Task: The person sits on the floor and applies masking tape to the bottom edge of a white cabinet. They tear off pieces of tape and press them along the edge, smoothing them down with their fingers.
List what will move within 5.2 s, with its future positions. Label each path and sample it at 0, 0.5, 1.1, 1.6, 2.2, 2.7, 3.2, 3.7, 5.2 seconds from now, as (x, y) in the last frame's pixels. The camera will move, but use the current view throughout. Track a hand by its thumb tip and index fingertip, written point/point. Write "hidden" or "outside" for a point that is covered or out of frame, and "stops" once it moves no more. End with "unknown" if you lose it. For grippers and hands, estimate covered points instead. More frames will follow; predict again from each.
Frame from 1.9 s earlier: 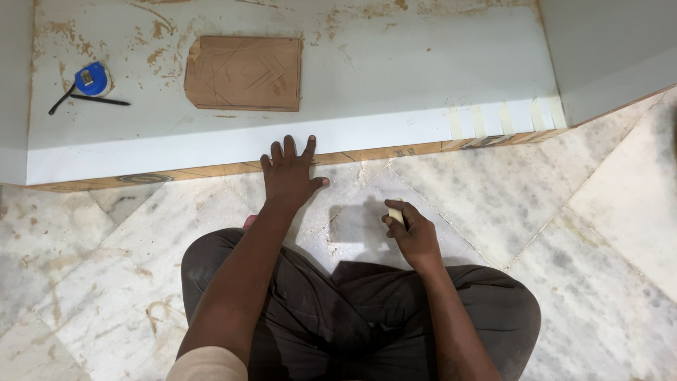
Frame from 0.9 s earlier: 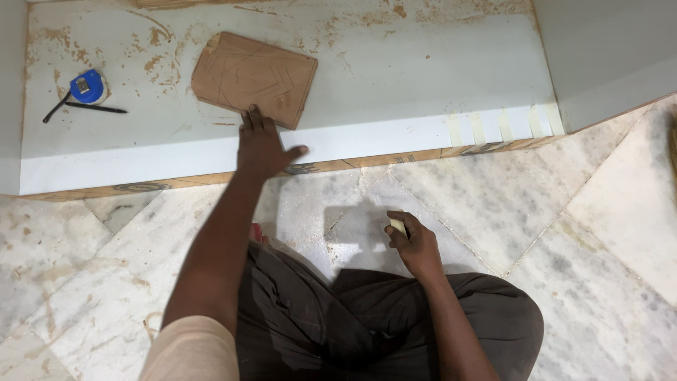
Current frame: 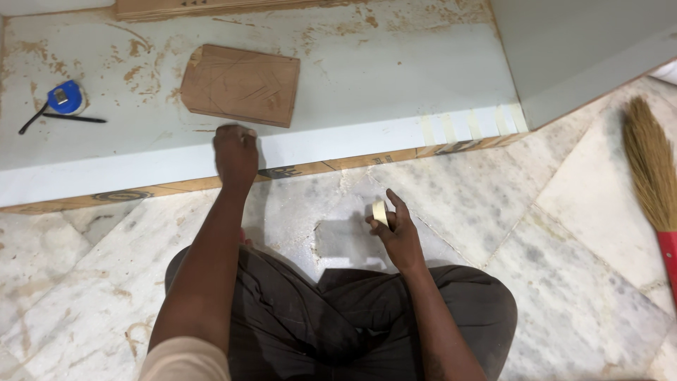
masking tape roll: (380, 214) (378, 206) (393, 165) (389, 172) (390, 179) (391, 177) (391, 179) (391, 183) (372, 194)
left hand: (258, 134)/(248, 131) (377, 167)/(366, 138) (380, 149)/(380, 155) (389, 159)/(384, 157) (393, 136)/(387, 136) (389, 124)/(383, 120) (390, 126)/(383, 121) (399, 139)/(389, 101) (393, 161)/(398, 117)
right hand: (373, 223)/(388, 192) (376, 214)/(388, 192) (392, 176)/(390, 166) (387, 177)/(386, 167) (394, 164)/(395, 164) (393, 162)/(392, 162) (390, 165)/(391, 164) (393, 166)/(388, 168) (382, 173)/(381, 178)

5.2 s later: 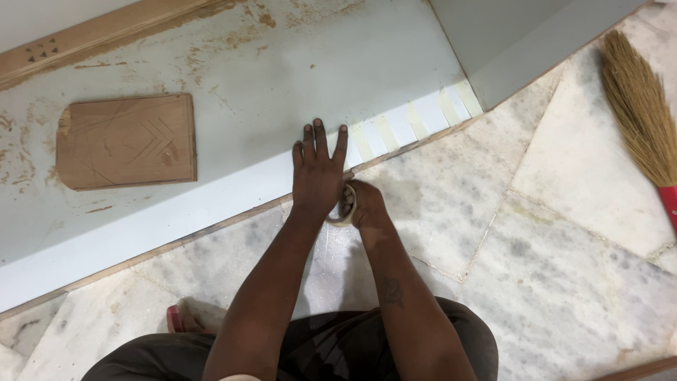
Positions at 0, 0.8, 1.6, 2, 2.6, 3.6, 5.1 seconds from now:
masking tape roll: (342, 206) (348, 213) (328, 220) (328, 220) (330, 237) (331, 222) (307, 241)
left hand: (351, 174)/(341, 126) (340, 190)/(317, 152) (304, 154)/(299, 152) (307, 153)/(285, 131) (304, 136)/(274, 107) (324, 193)/(301, 143) (286, 186)/(281, 189)
right hand: (348, 181)/(347, 188) (341, 210)/(347, 185) (324, 204)/(328, 193) (324, 203)/(324, 193) (327, 211)/(322, 214) (327, 193)/(322, 201) (304, 234)/(326, 201)

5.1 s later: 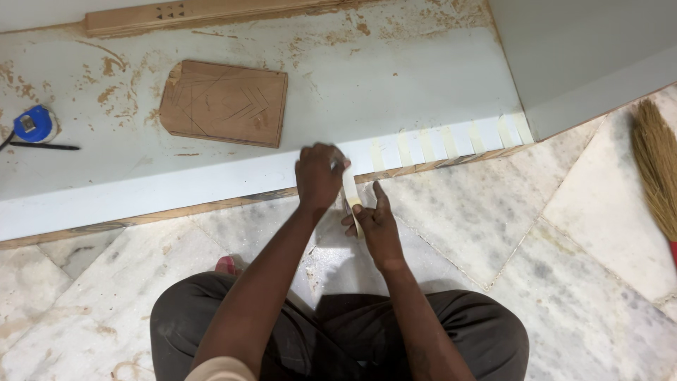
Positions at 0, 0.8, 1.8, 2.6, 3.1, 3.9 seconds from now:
masking tape roll: (354, 215) (360, 222) (356, 220) (344, 240) (338, 224) (339, 216)
left hand: (346, 163)/(341, 165) (353, 145)/(334, 113) (360, 184)/(353, 133) (349, 193)/(345, 145) (341, 197)/(332, 195) (336, 154)/(330, 150)
right hand: (356, 206)/(376, 185) (359, 208)/(362, 197) (359, 193)/(353, 197) (349, 223)/(342, 224) (342, 205)/(335, 202) (341, 195)/(346, 192)

